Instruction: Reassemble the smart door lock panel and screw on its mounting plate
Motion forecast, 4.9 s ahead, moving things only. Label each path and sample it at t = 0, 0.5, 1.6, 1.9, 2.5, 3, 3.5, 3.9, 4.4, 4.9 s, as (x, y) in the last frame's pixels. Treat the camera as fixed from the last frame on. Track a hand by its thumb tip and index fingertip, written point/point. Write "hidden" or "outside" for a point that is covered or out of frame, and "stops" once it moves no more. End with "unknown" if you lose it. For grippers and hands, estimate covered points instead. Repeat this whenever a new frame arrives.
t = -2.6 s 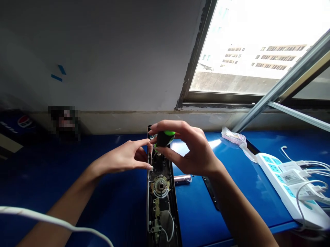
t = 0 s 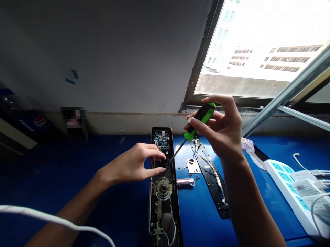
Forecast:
green and black screwdriver: (198, 123) (197, 122) (177, 120) (161, 122) (158, 127) (155, 129) (158, 133) (161, 133) (156, 130) (157, 131)
left hand: (164, 171)/(168, 161) (165, 164)/(165, 165) (156, 162)/(156, 151) (151, 160)/(148, 156) (154, 160)/(149, 156) (155, 160)/(150, 154) (155, 161)/(155, 151) stops
right hand: (191, 123)/(204, 104) (190, 123)/(208, 102) (169, 139)/(184, 94) (159, 137)/(163, 101) (153, 139)/(153, 109) (166, 129)/(153, 109) (159, 135)/(155, 119) (161, 135)/(157, 119) (166, 131)/(152, 113) (164, 134)/(154, 114)

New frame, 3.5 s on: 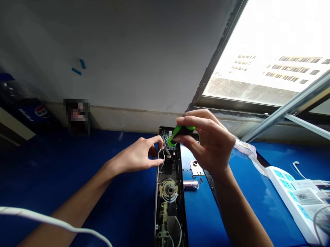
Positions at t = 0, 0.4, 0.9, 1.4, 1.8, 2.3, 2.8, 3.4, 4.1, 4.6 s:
green and black screwdriver: (179, 134) (182, 135) (178, 131) (178, 132) (177, 135) (179, 138) (198, 130) (195, 145) (238, 132) (234, 131)
small black screw: hidden hidden hidden hidden hidden hidden hidden (192, 172) (204, 174) (185, 170)
left hand: (163, 161)/(163, 151) (163, 161)/(162, 152) (164, 161)/(162, 151) (164, 161)/(162, 152) (164, 161)/(164, 149) (164, 161)/(164, 149) (164, 159)/(161, 150) (184, 165)/(187, 161) (187, 180)/(187, 173) (184, 175)/(178, 174)
right hand: (178, 136)/(179, 120) (179, 136)/(180, 119) (187, 132)/(177, 113) (183, 135)/(180, 114) (178, 139)/(174, 120) (171, 145)/(173, 124) (189, 136)/(200, 111) (191, 150)/(191, 140) (228, 131)/(242, 113) (222, 132)/(240, 113)

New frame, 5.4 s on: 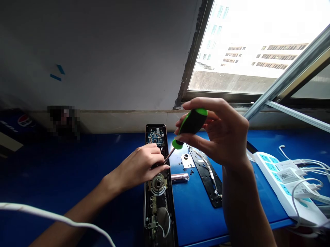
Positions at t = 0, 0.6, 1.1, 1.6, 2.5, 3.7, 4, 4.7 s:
green and black screwdriver: (190, 128) (174, 128) (166, 132) (171, 136) (168, 136) (171, 137) (169, 136) (166, 138)
left hand: (168, 167)/(161, 170) (159, 163)/(161, 155) (157, 161)/(158, 155) (156, 160)/(158, 155) (155, 160)/(157, 156) (153, 164)/(153, 160) (151, 165)/(152, 160) (150, 163)/(149, 159)
right hand: (177, 139)/(184, 107) (168, 136)/(166, 115) (173, 130)/(158, 113) (167, 143)/(164, 123) (176, 137)/(163, 119) (167, 149)/(162, 127) (166, 145)/(158, 121) (167, 144)/(155, 128)

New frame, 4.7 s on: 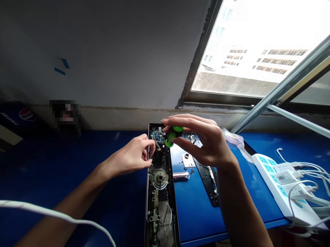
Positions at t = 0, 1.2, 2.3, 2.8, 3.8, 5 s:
green and black screwdriver: (173, 136) (176, 135) (176, 136) (176, 136) (190, 134) (199, 123)
left hand: (152, 161)/(151, 157) (150, 160)/(151, 156) (151, 160)/(150, 158) (151, 159)/(150, 159) (170, 157)/(167, 159) (170, 165)/(172, 164)
right hand: (173, 141)/(163, 125) (170, 144)/(166, 126) (176, 143)/(166, 126) (175, 143)/(167, 128) (184, 139)/(182, 124) (191, 124)/(199, 107)

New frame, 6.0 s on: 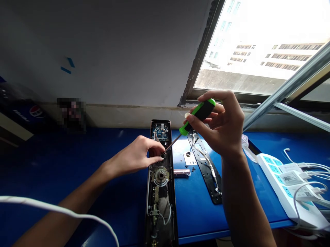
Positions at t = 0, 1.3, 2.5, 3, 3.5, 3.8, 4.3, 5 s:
green and black screwdriver: (196, 118) (194, 117) (184, 118) (161, 133) (158, 137) (157, 143) (153, 140) (157, 141)
left hand: (164, 160)/(167, 157) (165, 161)/(167, 158) (162, 157)/(165, 148) (152, 155)/(150, 157) (151, 157)/(149, 159) (151, 157)/(148, 159) (146, 158)/(153, 161) (145, 158)/(154, 160)
right hand: (188, 118)/(200, 103) (182, 117)/(198, 99) (176, 128)/(187, 97) (158, 144)/(154, 119) (157, 146)/(147, 122) (150, 157)/(143, 129) (164, 139)/(144, 121) (165, 142)/(149, 125)

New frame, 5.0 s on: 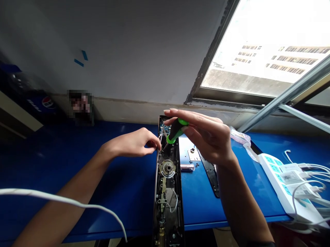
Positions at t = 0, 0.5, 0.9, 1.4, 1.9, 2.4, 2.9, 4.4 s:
green and black screwdriver: (176, 130) (179, 134) (179, 134) (177, 131) (176, 131) (179, 134) (204, 127) (213, 113)
right hand: (182, 132)/(172, 115) (176, 142)/(171, 120) (177, 139)/(173, 121) (181, 133)/(171, 115) (178, 136)/(170, 116) (172, 144)/(169, 123) (196, 134)/(197, 117) (200, 120)/(217, 99)

